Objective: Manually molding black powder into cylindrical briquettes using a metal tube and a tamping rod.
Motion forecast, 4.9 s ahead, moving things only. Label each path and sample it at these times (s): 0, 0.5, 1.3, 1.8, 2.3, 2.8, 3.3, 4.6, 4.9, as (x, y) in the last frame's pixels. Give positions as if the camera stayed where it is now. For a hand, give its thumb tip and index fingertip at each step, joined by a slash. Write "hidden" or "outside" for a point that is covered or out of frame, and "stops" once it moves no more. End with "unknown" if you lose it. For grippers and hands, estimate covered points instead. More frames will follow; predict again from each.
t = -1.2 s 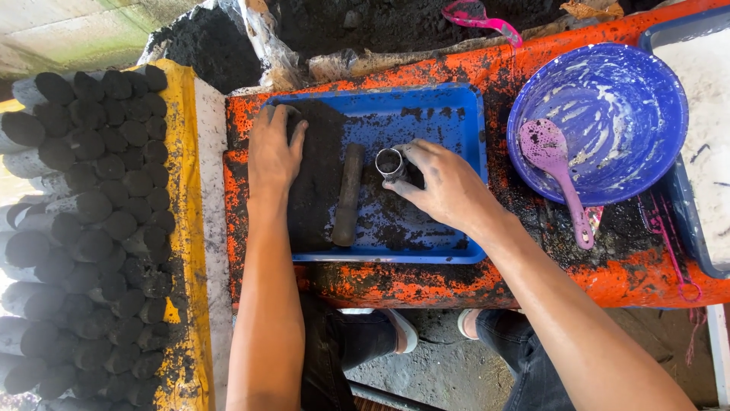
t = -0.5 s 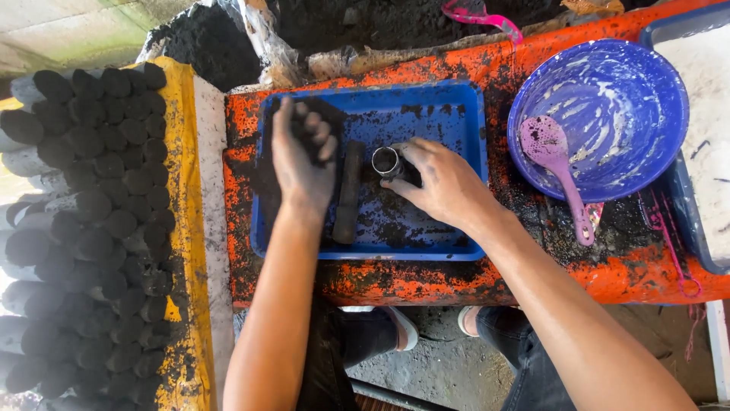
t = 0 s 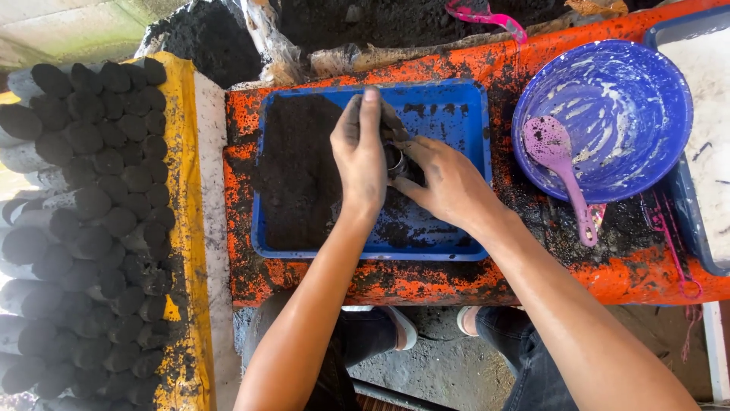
dark tamping rod: (354, 193) (354, 193) (354, 193) (354, 193) (354, 193) (354, 193) hidden (371, 226) (387, 225)
left hand: (374, 94)/(393, 119) (385, 127)/(405, 142) (371, 133)/(362, 116) (414, 173)/(410, 158) (427, 163)/(407, 153) (406, 160)/(400, 125) (414, 180)/(400, 139) (401, 173)/(399, 156) (400, 170)/(396, 132)
right hand: (392, 180)/(398, 147) (397, 179)/(401, 147) (397, 176)/(405, 144) (407, 177)/(409, 149) (412, 174)/(408, 143) (404, 174)/(408, 142) (401, 229)/(400, 232) (378, 215)/(363, 218) (386, 244)/(380, 223)

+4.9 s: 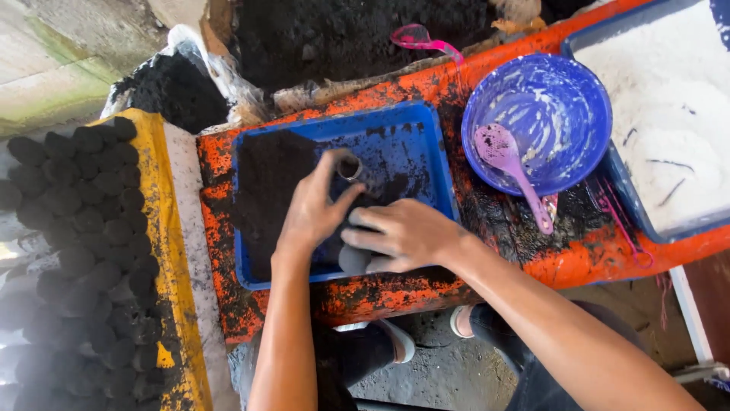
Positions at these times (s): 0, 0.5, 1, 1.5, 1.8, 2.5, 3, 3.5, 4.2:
short metal tube mold: (349, 170) (374, 168) (379, 177) (377, 183) (379, 184) (377, 178) (375, 180) (372, 177) (367, 176)
dark tamping rod: (358, 237) (443, 139) (401, 152) (389, 160) (390, 154) (337, 162) (329, 168) (329, 163) (378, 157)
left hand: (364, 186)/(355, 153) (380, 186)/(369, 154) (383, 191)/(375, 160) (386, 194)/(375, 161) (389, 199)/(381, 162) (387, 191)/(375, 165) (381, 194)/(368, 165) (379, 193)/(364, 159) (359, 186)/(358, 150)
right hand: (362, 256)/(352, 237) (443, 151)/(489, 104) (407, 166)/(433, 116) (397, 177)/(418, 127) (396, 166)/(414, 132) (372, 159)/(393, 157) (350, 169)/(370, 158) (348, 171)/(363, 154) (380, 155)/(411, 145)

